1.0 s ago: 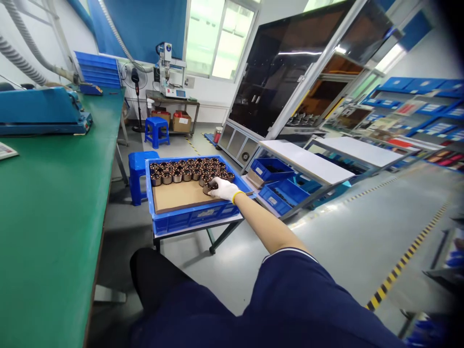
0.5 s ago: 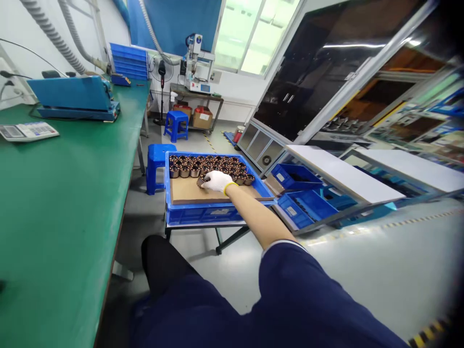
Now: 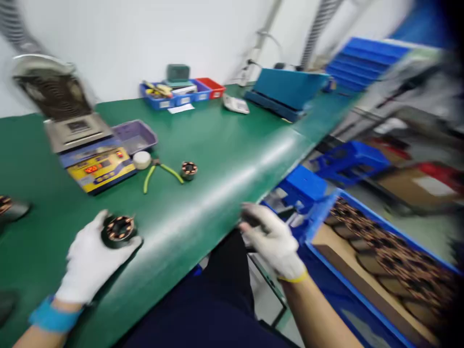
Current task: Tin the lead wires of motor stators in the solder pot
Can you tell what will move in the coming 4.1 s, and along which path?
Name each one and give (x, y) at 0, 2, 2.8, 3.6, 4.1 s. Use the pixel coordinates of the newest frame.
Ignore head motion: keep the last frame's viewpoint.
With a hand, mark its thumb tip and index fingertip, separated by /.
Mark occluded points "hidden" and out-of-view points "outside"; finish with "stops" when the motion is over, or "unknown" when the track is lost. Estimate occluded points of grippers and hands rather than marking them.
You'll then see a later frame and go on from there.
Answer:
copper-wound motor stator: hidden (125, 213) (81, 97) (62, 108) (49, 98)
right hand: (252, 223)/(252, 210) (123, 224)/(130, 202) (74, 109)/(88, 105) (63, 116)/(66, 106) (41, 112)/(61, 110)

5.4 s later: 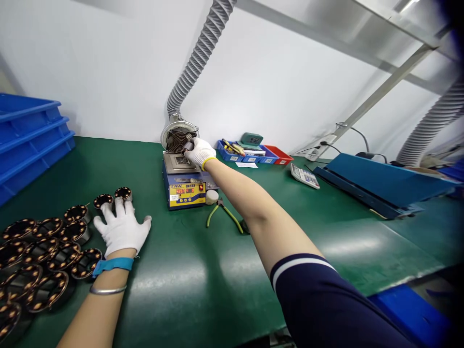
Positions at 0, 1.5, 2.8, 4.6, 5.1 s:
copper-wound motor stator: (189, 146) (216, 151) (274, 228) stops
copper-wound motor stator: (123, 195) (124, 194) (188, 252) (202, 234) (208, 175)
copper-wound motor stator: (104, 202) (103, 199) (162, 232) (166, 234) (166, 234)
left hand: (147, 214)/(130, 199) (150, 209)/(128, 196) (200, 257)/(190, 230) (198, 245)/(186, 247) (193, 244)/(181, 233)
right hand: (185, 152)/(188, 144) (216, 148)/(216, 148) (205, 240)/(196, 236) (209, 247)/(207, 219) (208, 184)/(213, 166)

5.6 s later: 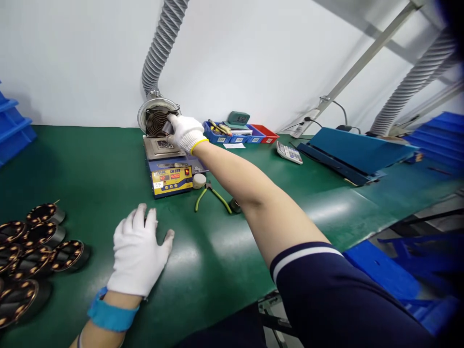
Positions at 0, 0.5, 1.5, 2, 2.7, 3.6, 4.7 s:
copper-wound motor stator: (170, 126) (167, 129) (140, 226) (174, 132) (165, 135) (165, 135) (293, 193)
copper-wound motor stator: (150, 226) (150, 226) (150, 226) (150, 226) (162, 231) (167, 232) hidden
left hand: (167, 229)/(153, 211) (170, 231)/(157, 212) (162, 223)/(143, 206) (161, 231)/(142, 210) (171, 238)/(155, 221) (172, 242)/(160, 212) unknown
right hand: (169, 139)/(170, 124) (167, 140)/(168, 128) (139, 208)/(145, 226) (168, 140)/(171, 129) (163, 137)/(167, 128) (163, 137)/(166, 126) (288, 188)/(276, 187)

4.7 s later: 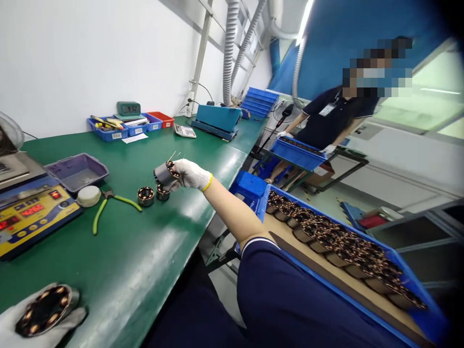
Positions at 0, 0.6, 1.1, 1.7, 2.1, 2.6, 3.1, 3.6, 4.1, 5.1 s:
copper-wound motor stator: (167, 175) (174, 184) (178, 190) stops
copper-wound motor stator: hidden hidden (47, 296) (54, 265) (56, 243) outside outside outside outside outside
right hand: (169, 170)/(161, 173) (149, 197)/(149, 197) (48, 310)/(53, 264) (59, 283)/(70, 237) (57, 256)/(70, 216) outside outside outside outside outside

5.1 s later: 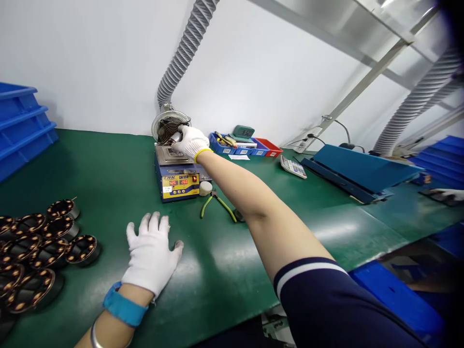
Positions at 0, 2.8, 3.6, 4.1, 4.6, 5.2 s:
copper-wound motor stator: (177, 136) (294, 225) stops
copper-wound motor stator: (83, 249) hidden (175, 235) (177, 230) (188, 218) (195, 211)
right hand: (175, 142)/(177, 136) (293, 218)/(293, 216) (183, 244)/(181, 219) (183, 237)/(186, 214) (192, 223)/(192, 212) (199, 214)/(194, 207)

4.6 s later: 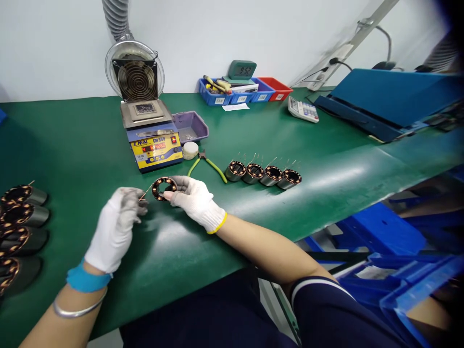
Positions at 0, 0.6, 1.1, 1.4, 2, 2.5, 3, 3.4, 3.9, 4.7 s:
copper-wound motor stator: (165, 189) (172, 180) (167, 185) (167, 187) (170, 165) (145, 69) (136, 84) (134, 75) (117, 182) (153, 88)
right hand: (161, 194)/(165, 182) (170, 182)/(170, 176) (162, 198)/(172, 172) (161, 199)/(169, 175) (163, 171)/(170, 155) (143, 79)/(152, 72) (137, 92)/(141, 84) (133, 82)/(140, 75) (102, 192)/(112, 175) (147, 95)/(152, 91)

